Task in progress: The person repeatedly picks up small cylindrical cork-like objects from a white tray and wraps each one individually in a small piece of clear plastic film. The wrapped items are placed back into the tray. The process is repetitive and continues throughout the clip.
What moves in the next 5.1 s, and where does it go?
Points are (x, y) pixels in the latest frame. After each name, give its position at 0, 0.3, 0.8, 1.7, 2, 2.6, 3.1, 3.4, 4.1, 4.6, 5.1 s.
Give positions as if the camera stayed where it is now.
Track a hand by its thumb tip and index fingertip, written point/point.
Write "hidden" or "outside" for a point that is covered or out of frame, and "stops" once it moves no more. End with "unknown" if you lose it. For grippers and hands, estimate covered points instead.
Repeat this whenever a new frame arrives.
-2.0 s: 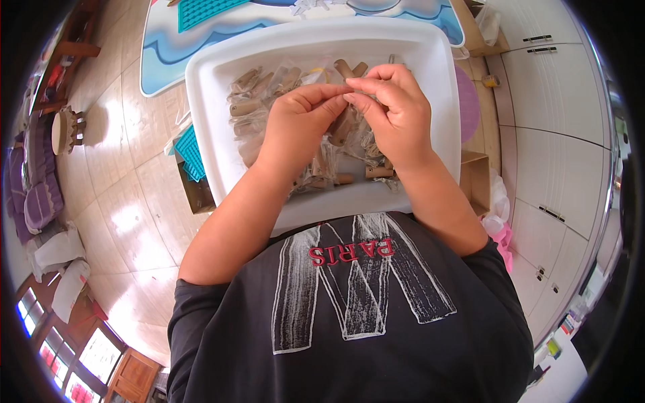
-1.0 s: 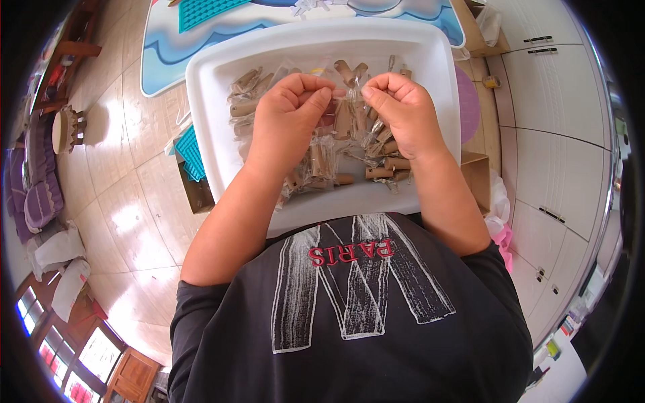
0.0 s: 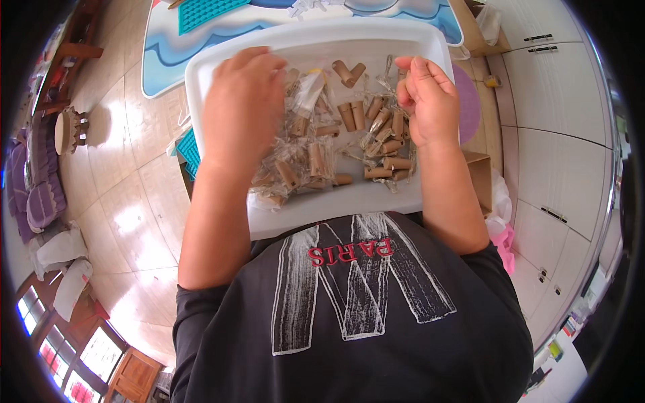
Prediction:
wooden cylinder keychain: (343, 71) hidden hidden (335, 94) (333, 93) (327, 88) (336, 93) (345, 95) (375, 65) (371, 67) (356, 79)
small clear plastic bag: hidden hidden hidden hidden hidden hidden hidden hidden hidden (295, 99) (303, 118)
left hand: (278, 75)/(284, 62) (341, 84)/(357, 72) (352, 84)/(356, 72) (328, 84)/(332, 86) (340, 96)/(337, 87) (334, 94)/(331, 81) (340, 99)/(342, 81) (340, 99)/(344, 80) (301, 91)/(290, 89) (290, 91)/(286, 90) (313, 98)/(307, 99)
right hand: (417, 58)/(399, 62) (431, 57)/(413, 55) (392, 63)/(383, 61) (366, 94)/(365, 79) (363, 91)/(371, 63) (362, 98)/(355, 92) (356, 100)/(353, 77) (353, 103)/(351, 83) (381, 74)/(380, 62) (376, 76)/(377, 63) (357, 93)/(363, 73)

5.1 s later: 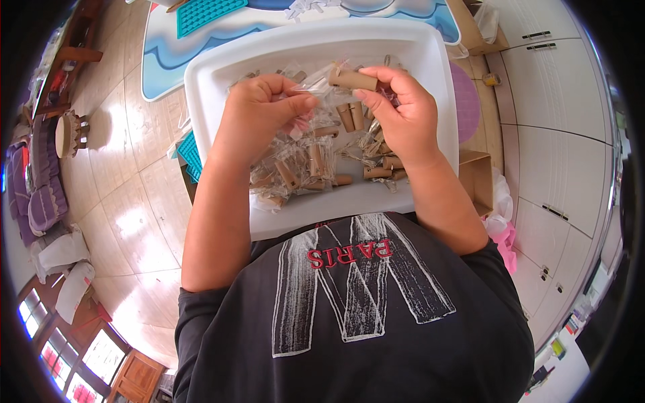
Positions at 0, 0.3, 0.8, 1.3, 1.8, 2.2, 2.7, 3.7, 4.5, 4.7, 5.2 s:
wooden cylinder keychain: (355, 80) (348, 102) (336, 106) (334, 105) (317, 123) (331, 119) (347, 130) (332, 113) (330, 114) (330, 114) (325, 103)
small clear plastic bag: (302, 119) (314, 134) (320, 141) (321, 141) (321, 125) (334, 117) (349, 130) (337, 110) (333, 112) (334, 111) (327, 101)
left hand: (312, 99)/(307, 100) (325, 122)/(318, 111) (338, 119)/(332, 114) (338, 120)/(332, 111) (333, 97)/(334, 93) (333, 97)/(342, 93) (350, 109)/(357, 104) (319, 89)/(323, 85) (315, 92)/(325, 87) (316, 90)/(310, 65) (305, 82)/(303, 60)
right hand: (357, 94)/(362, 74) (354, 112)/(350, 95) (352, 108)/(352, 95) (350, 106)/(350, 97) (343, 114)/(339, 105) (355, 93)/(356, 84) (390, 68)/(391, 73) (363, 81)/(357, 83) (349, 92)/(347, 96) (349, 90)/(347, 95) (369, 75)/(358, 82)

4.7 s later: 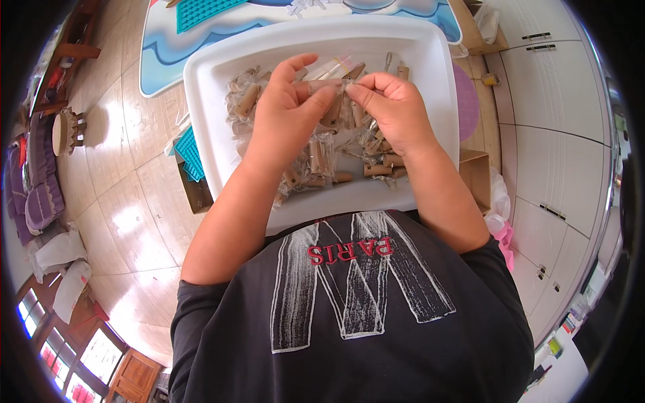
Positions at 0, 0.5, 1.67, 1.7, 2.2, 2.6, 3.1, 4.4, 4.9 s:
wooden cylinder keychain: hidden (359, 112) hidden hidden (329, 84) (325, 78) (350, 99) (380, 66) (381, 60)
left hand: (318, 87)/(312, 62) (308, 79)/(306, 57) (348, 124)/(356, 118) (349, 121)/(357, 116) (334, 95)/(325, 78) (337, 85)/(327, 74) (355, 107)/(343, 87) (320, 67)/(303, 64) (328, 70)/(321, 67)
right hand: (351, 88)/(349, 92) (372, 73)/(361, 79) (413, 57)/(395, 60) (413, 57)/(395, 60) (383, 69)/(374, 67) (365, 89)/(360, 86) (400, 72)/(384, 82) (388, 73)/(383, 63) (393, 65)/(388, 58)

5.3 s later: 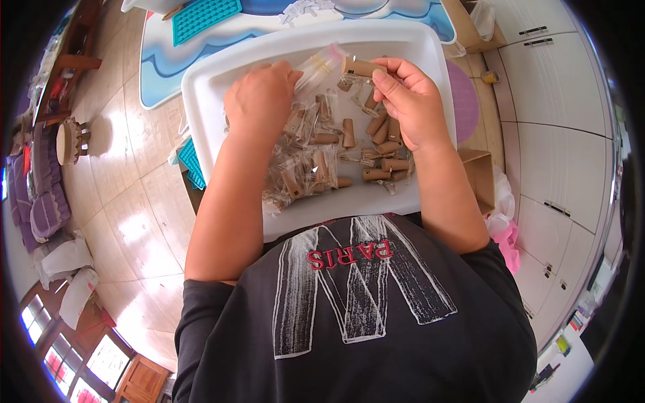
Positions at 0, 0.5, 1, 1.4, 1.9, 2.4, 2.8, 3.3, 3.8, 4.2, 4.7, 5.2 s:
wooden cylinder keychain: (365, 69) (363, 70) (366, 66) (347, 95) (335, 94) (322, 107) (329, 106) (331, 111) (336, 112) (343, 120) (349, 129) (334, 115)
small clear plastic bag: hidden hidden (297, 112) (311, 122) (319, 118) (324, 109) (330, 108) (333, 110) (339, 111) (345, 119) (352, 128) (339, 111)
left hand: (292, 76)/(283, 77) (268, 89)/(270, 72) (305, 90)/(300, 94) (322, 107)/(315, 100) (336, 107)/(328, 99) (328, 88)/(329, 83) (324, 89)/(335, 82) (332, 91)/(340, 85) (333, 87)/(338, 86) (341, 97)/(348, 89) (351, 108)/(358, 100) (322, 85)/(329, 84)
right hand: (376, 73)/(371, 64) (379, 73)/(371, 69) (376, 73)/(375, 60) (356, 96)/(355, 88) (365, 88)/(364, 84) (350, 97)/(349, 87) (351, 97)/(349, 87) (355, 96)/(354, 87) (357, 92)/(360, 91) (357, 92)/(359, 83) (379, 71)/(376, 79) (360, 83)/(356, 86)

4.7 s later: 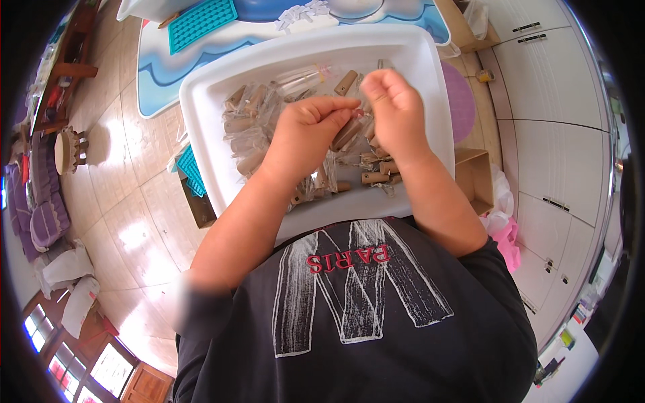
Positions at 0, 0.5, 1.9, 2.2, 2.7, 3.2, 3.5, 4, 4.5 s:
wooden cylinder keychain: (347, 133) (331, 120) hidden hidden hidden hidden hidden hidden hidden
small clear plastic bag: (350, 132) (336, 116) hidden hidden hidden hidden hidden hidden hidden
wooden cylinder keychain: (346, 138) (346, 138) (346, 138) (345, 124) (342, 100) (345, 91) (350, 94) (366, 73) (376, 71)
left hand: (348, 112)/(355, 104) (319, 90)/(326, 90) (341, 110)/(327, 105) (356, 120)/(345, 117) (355, 100)/(353, 94) (336, 83)/(347, 90) (321, 76)/(322, 81) (285, 79)/(273, 78) (259, 82)/(263, 65)
right hand: (375, 75)/(372, 83) (356, 87)/(353, 91) (427, 56)/(406, 57) (404, 63)/(389, 63) (372, 88)/(372, 80) (373, 92)/(369, 84) (361, 97)/(360, 86) (382, 79)/(375, 70) (398, 76)/(386, 84)

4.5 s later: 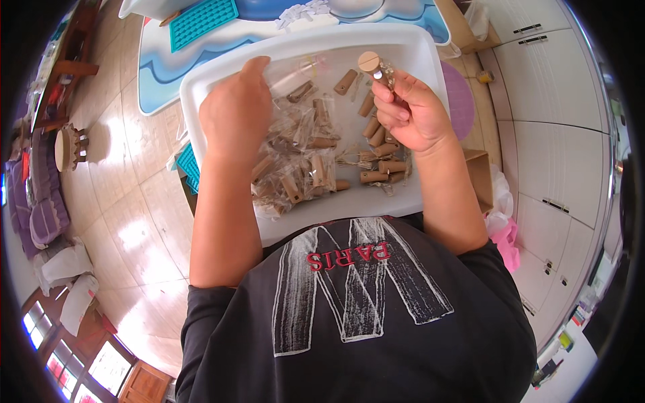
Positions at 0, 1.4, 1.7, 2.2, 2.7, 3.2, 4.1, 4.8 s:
wooden cylinder keychain: (374, 70) (376, 63) (373, 63) (361, 72) (341, 101) (328, 103) (332, 109) (339, 120)
small clear plastic bag: hidden hidden hidden (293, 115) (315, 130) (321, 122) (333, 105) (341, 121)
left hand: (259, 81)/(262, 64) (283, 73)/(264, 71) (276, 92)/(260, 88) (295, 100)/(291, 104) (325, 116)/(321, 107) (332, 104)/(335, 97) (336, 94)/(339, 86) (339, 95)/(348, 90)
right hand: (396, 75)/(384, 83) (392, 71)/(379, 68) (393, 72)/(377, 67) (370, 87)/(375, 67) (356, 103)/(350, 86) (349, 102)/(347, 88) (354, 97)/(352, 89) (353, 93)/(356, 84)

